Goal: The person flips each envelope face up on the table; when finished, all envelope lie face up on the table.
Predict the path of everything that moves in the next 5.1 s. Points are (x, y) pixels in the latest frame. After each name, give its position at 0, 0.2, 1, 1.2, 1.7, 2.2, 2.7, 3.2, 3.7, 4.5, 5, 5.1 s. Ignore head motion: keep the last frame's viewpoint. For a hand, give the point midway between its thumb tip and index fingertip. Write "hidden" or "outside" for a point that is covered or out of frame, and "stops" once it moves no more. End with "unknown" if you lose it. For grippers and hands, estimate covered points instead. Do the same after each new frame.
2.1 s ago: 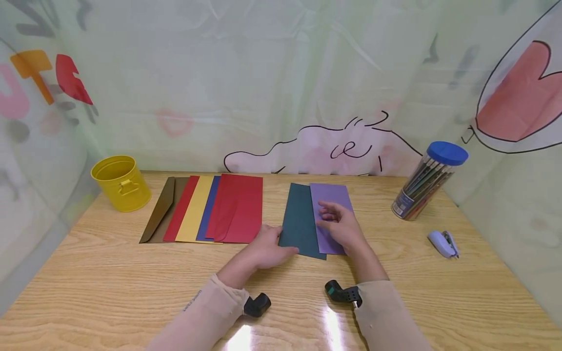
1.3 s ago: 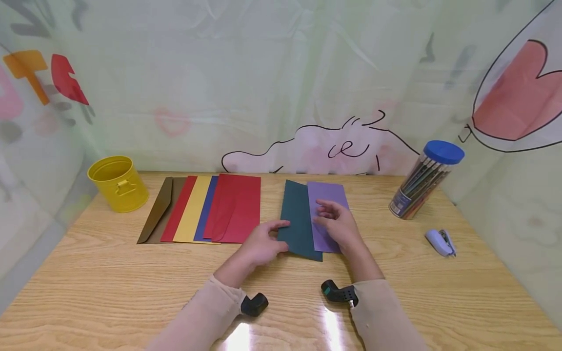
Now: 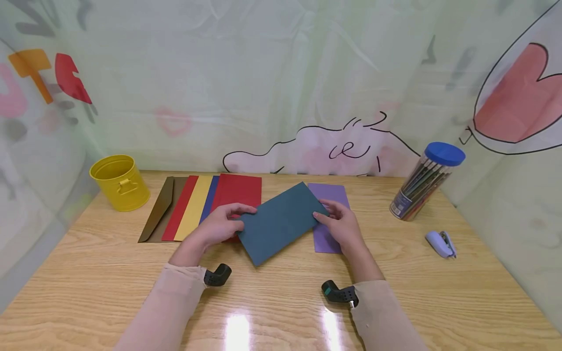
dark green envelope: (281, 222) (281, 221) (283, 223) (284, 224) (276, 196) (269, 207) (275, 203) (276, 211) (276, 216) (252, 203) stops
left hand: (263, 218) (263, 219) (270, 230) (271, 229) (257, 214) (261, 204) (259, 204) (260, 214) (262, 220) stops

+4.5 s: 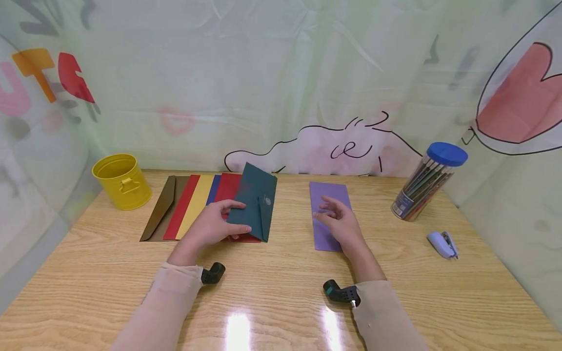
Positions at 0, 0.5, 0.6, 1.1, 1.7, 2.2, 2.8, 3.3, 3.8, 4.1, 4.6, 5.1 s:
purple envelope: (332, 215) (329, 217) (329, 217) (330, 217) (302, 243) (299, 244) (301, 251) (304, 252) (307, 243) (311, 233) (303, 208) (302, 216)
left hand: (262, 217) (262, 217) (263, 219) (260, 223) (259, 223) (280, 233) (307, 280) (302, 278) (303, 268) (306, 251) (285, 206) (278, 215)
right hand: (331, 205) (324, 209) (325, 209) (339, 210) (326, 242) (327, 224) (329, 227) (334, 224) (337, 223) (339, 221) (351, 188) (343, 196)

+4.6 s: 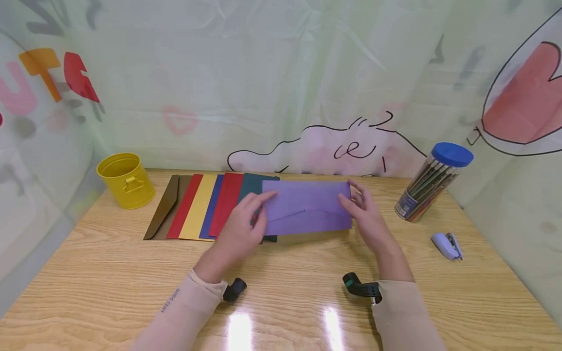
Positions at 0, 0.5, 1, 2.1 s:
purple envelope: (306, 208) (305, 216) (304, 235) (297, 223)
left hand: (288, 206) (282, 215) (286, 243) (295, 240)
right hand: (355, 188) (346, 196) (340, 203) (331, 211)

